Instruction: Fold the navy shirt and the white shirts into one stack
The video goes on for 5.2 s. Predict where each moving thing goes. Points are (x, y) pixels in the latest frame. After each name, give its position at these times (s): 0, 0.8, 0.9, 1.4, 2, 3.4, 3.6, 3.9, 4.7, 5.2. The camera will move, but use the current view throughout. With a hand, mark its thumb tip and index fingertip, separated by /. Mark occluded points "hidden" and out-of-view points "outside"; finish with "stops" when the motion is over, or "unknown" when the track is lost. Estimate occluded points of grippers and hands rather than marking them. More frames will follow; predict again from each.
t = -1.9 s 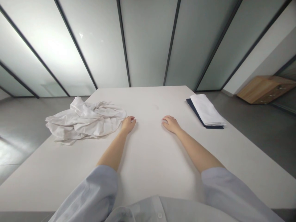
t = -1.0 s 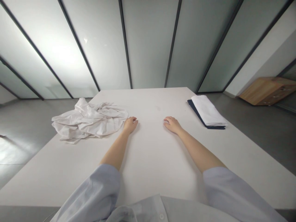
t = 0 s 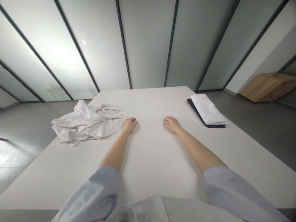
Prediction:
white button-up shirt: (90, 118) (90, 118) (90, 118) (89, 117) (117, 99) (153, 121) (154, 122) (155, 121) (154, 122) (153, 124)
left hand: (136, 122)/(136, 120) (136, 122)/(136, 121) (135, 122)/(136, 121) (104, 119)/(100, 115) (109, 96)/(111, 93) unknown
right hand: (164, 123)/(163, 121) (164, 123)/(162, 121) (164, 123)/(162, 121) (164, 123)/(163, 121) (166, 120)/(164, 119) (163, 123)/(166, 124) (158, 127)/(160, 130) (153, 131)/(154, 130) (156, 129)/(159, 127) (167, 120)/(167, 115)

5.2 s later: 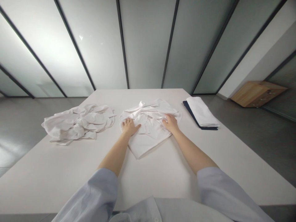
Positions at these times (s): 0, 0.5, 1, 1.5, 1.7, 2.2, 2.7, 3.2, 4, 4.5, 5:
white button-up shirt: (149, 125) (149, 125) (148, 127) (147, 128) (146, 135) (147, 138) (146, 136) (147, 134) (149, 126) (148, 120) (148, 120)
left hand: (139, 125)/(133, 119) (139, 126)/(137, 118) (135, 121)/(135, 118) (135, 124)/(133, 119) (133, 119)/(128, 117) (139, 112)/(138, 115) (146, 115)/(141, 111) (141, 121)/(142, 119) (135, 121)/(133, 116) (135, 116)/(131, 113) (134, 117)/(132, 114)
right hand: (163, 121)/(163, 116) (159, 122)/(164, 123) (162, 114)/(164, 113) (162, 121)/(163, 119) (163, 118)/(166, 121) (162, 113)/(163, 117) (156, 114)/(156, 112) (158, 127)/(153, 123) (167, 114)/(167, 115) (165, 117)/(165, 116) (165, 120)/(167, 120)

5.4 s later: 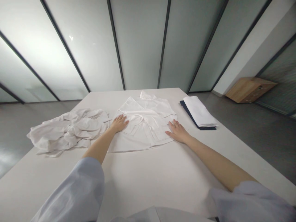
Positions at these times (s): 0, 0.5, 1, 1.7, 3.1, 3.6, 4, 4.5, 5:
white button-up shirt: (144, 123) (145, 124) (147, 123) (144, 124) (144, 125) (144, 127) (147, 127) (146, 130) (147, 131)
left hand: (128, 121)/(126, 117) (127, 121)/(126, 118) (150, 128)/(148, 123) (160, 154)/(164, 141) unknown
right hand: (166, 132)/(169, 123) (175, 128)/(175, 128) (165, 120)/(164, 120) (160, 113)/(161, 113) (150, 121)/(149, 120) (147, 122)/(144, 125) unknown

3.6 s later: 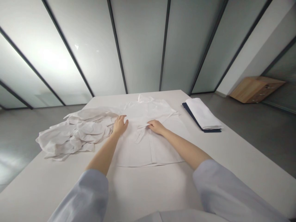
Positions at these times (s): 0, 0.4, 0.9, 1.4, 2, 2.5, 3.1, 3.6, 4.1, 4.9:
white button-up shirt: (146, 130) (150, 130) (149, 133) (149, 134) (150, 135) stops
left hand: (125, 120)/(125, 117) (133, 127)/(131, 122) (134, 129)/(131, 125) (134, 128)/(129, 122) stops

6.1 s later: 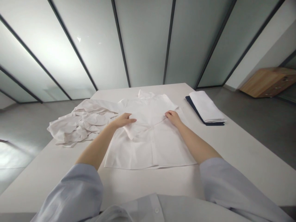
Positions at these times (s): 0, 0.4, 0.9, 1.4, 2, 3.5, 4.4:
white button-up shirt: (149, 128) (148, 127) (149, 130) (150, 135) (152, 142) (151, 140) (152, 134)
left hand: (137, 121)/(138, 121) (128, 126)/(130, 121) (129, 118)/(129, 115) (132, 121)/(130, 115) unknown
right hand: (166, 114)/(165, 116) (166, 114)/(165, 116) (167, 113)/(166, 115) (170, 108)/(173, 108) (169, 108)/(169, 106) (163, 113)/(167, 109) (157, 122)/(160, 115)

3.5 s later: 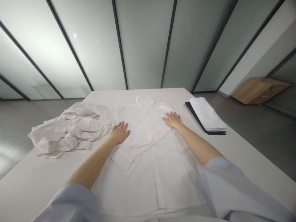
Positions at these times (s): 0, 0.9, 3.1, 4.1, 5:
white button-up shirt: (149, 147) (151, 141) (148, 140) (150, 141) (152, 141)
right hand: (163, 118)/(166, 114) (156, 128)/(159, 121) (160, 128)/(160, 122) (153, 116)/(153, 116) (167, 120)/(171, 114)

